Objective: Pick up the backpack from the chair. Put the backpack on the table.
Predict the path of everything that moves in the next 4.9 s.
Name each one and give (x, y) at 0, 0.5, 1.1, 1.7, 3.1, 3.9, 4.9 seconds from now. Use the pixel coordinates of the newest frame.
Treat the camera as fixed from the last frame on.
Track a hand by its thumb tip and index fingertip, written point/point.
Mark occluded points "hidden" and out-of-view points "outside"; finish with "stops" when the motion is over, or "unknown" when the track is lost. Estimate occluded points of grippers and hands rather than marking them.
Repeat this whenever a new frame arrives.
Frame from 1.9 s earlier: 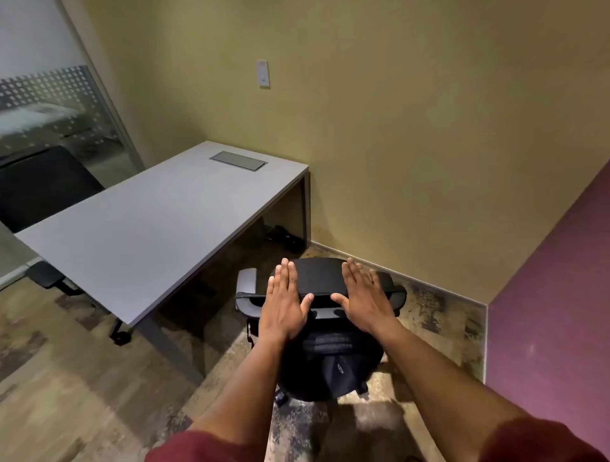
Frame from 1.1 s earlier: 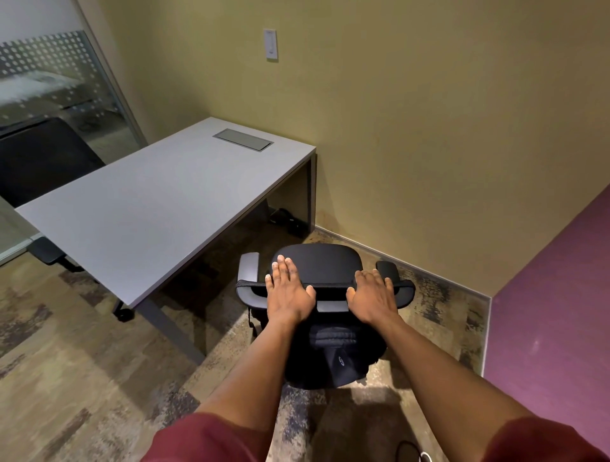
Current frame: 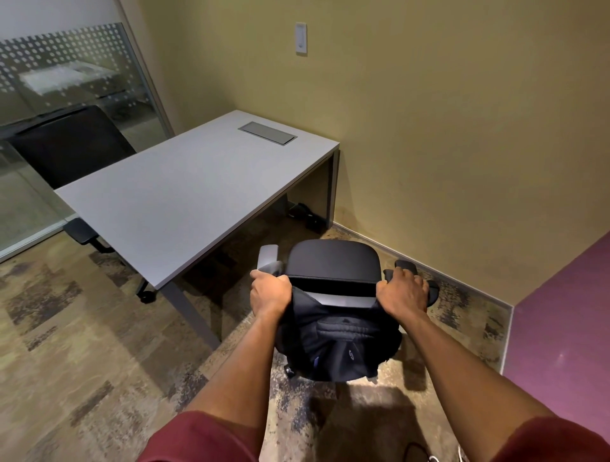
black backpack: (339, 341) (337, 340) (349, 345) (358, 356) (512, 382) (560, 309) (516, 201)
left hand: (279, 279)/(259, 278) (275, 281)/(253, 281) (283, 285)/(259, 291) (283, 300)/(275, 310) (478, 322)/(494, 320) (556, 250)/(552, 228) (503, 159)/(502, 152)
right hand: (386, 283)/(397, 277) (387, 282)/(420, 274) (414, 285)/(449, 286) (423, 289)/(451, 303) (586, 261)/outside outside (553, 161)/(546, 152)

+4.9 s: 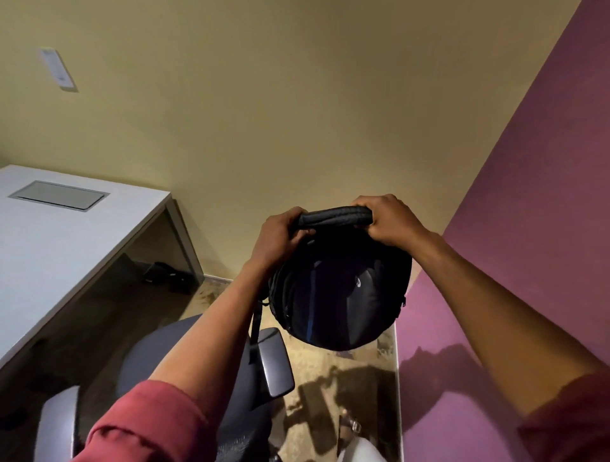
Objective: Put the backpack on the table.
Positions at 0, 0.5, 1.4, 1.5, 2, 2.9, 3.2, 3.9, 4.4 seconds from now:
black backpack: (338, 281) (313, 251) (239, 221) (226, 214) (158, 182) (82, 149) (81, 153) (97, 156) (100, 158)
left hand: (311, 232)/(308, 223) (292, 204)/(289, 195) (207, 176)/(205, 165) (193, 167)/(189, 157) (137, 130)/(132, 123) (71, 93)/(54, 81) (81, 104)/(78, 99) (102, 145)/(83, 141) (83, 159)/(74, 158)
right hand: (361, 227)/(352, 216) (332, 195)/(321, 188) (244, 157)/(227, 157) (228, 147)/(209, 144) (140, 107)/(148, 116) (49, 80)/(50, 74) (55, 87)/(51, 80) (67, 90)/(54, 79) (67, 90)/(53, 78)

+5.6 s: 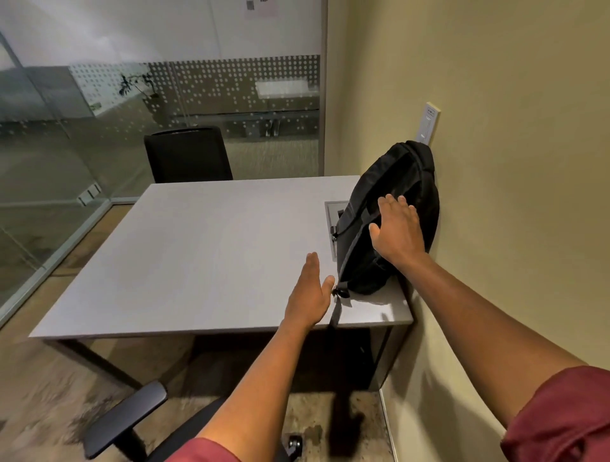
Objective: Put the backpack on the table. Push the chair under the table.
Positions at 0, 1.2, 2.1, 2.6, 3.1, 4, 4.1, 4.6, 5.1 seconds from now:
black office chair with armrests: (195, 433) (195, 433) (195, 433) (195, 433) outside outside outside outside outside
left hand: (331, 276)/(313, 253) outside outside outside outside outside outside outside outside
right hand: (372, 226)/(383, 200) outside/(296, 433) outside outside outside outside outside outside outside

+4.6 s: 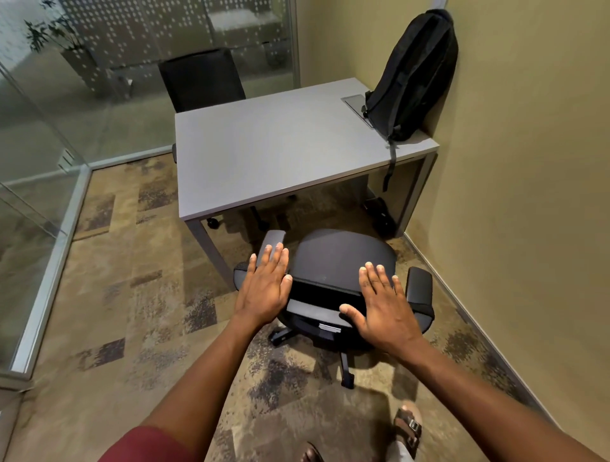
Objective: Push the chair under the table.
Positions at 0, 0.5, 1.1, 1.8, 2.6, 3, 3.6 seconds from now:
black office chair with armrests: (334, 293) (348, 275) (358, 249) (356, 225) (332, 207) (324, 200) (326, 202)
left hand: (287, 274)/(283, 247) (327, 260)/(313, 233) (356, 224)/(339, 205) (353, 194)/(339, 179) (321, 162)/(310, 151) (308, 150)/(298, 139) (308, 149)/(299, 139)
right hand: (342, 303)/(362, 267) (390, 263)/(394, 238) (413, 219)/(406, 201) (403, 182)/(395, 171) (364, 151)/(358, 145) (350, 141)/(345, 134) (351, 140)/(346, 134)

